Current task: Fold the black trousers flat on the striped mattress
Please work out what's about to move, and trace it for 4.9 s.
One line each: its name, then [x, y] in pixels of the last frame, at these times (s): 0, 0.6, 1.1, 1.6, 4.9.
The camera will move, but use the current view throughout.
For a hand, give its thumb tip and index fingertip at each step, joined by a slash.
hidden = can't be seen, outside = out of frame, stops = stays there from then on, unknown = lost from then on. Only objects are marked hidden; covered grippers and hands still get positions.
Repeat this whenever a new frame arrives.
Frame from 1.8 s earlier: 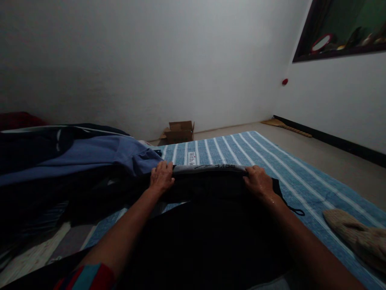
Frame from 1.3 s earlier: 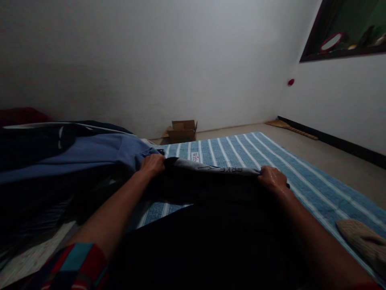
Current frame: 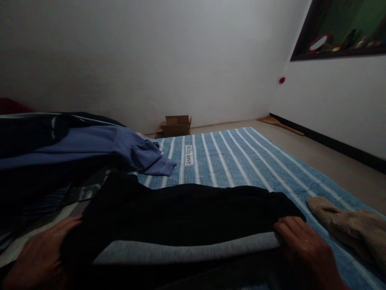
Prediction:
black trousers with grey side stripes: [181, 226] [186, 240] [185, 235] [183, 235] [183, 243]

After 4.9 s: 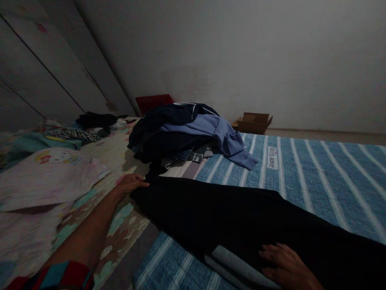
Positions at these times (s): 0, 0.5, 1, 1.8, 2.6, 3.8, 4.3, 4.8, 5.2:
black trousers with grey side stripes: [253, 227] [257, 232] [254, 232] [258, 232] [257, 231] [253, 235] [254, 235] [256, 231] [250, 228]
left hand: [150, 183]/[144, 181] [183, 221]/[183, 217] [193, 247]/[201, 229] [206, 249]/[220, 234] [210, 241]/[217, 238] [192, 246]/[203, 241] [187, 244]/[198, 244] [209, 230]/[210, 225] [220, 251]/[225, 216]
right hand: [269, 286]/[262, 274] [277, 276]/[260, 264] outside/[264, 268] outside/[296, 276] outside unknown

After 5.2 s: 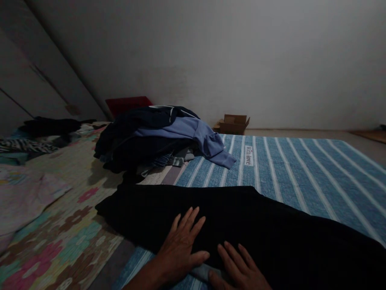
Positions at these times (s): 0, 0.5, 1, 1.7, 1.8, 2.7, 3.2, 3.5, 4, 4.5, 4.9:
black trousers with grey side stripes: [229, 227] [225, 227] [230, 221] [226, 221] [226, 222] [244, 215] [245, 218] stops
left hand: [202, 257]/[206, 220] [220, 234]/[222, 211] [257, 228]/[262, 209] [279, 237]/[270, 207] [280, 236]/[271, 206] [293, 233]/[286, 209] [299, 236]/[287, 206] [295, 213]/[285, 205] [293, 215]/[288, 203] [299, 223]/[293, 221] [304, 233]/[293, 211]
right hand: [217, 279]/[209, 270] [222, 274]/[225, 253] outside/[370, 275] outside outside outside outside outside outside outside outside

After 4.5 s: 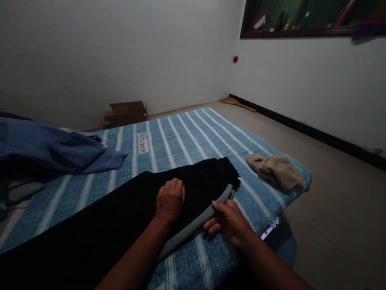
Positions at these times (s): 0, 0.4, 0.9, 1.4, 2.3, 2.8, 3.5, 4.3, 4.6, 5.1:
black trousers with grey side stripes: [130, 226] [129, 225] [130, 225] [130, 226] [142, 215] [139, 219] [131, 224] [130, 221] [130, 223] [127, 220]
left hand: [182, 187]/[182, 188] [189, 190]/[182, 180] [189, 193]/[189, 185] [192, 196]/[190, 186] [193, 194]/[190, 184] [190, 194]/[184, 182] [192, 195]/[182, 182] [211, 215]/[218, 199] [214, 217]/[217, 212] [211, 217]/[217, 212]
right hand: [211, 200]/[215, 203] [212, 200]/[213, 203] [212, 201]/[215, 203] [212, 201]/[215, 203] [222, 199]/[218, 199] [225, 188]/[224, 193] [229, 185]/[231, 191] [231, 179]/[233, 184] [232, 184]/[234, 188] [231, 179]/[230, 174]

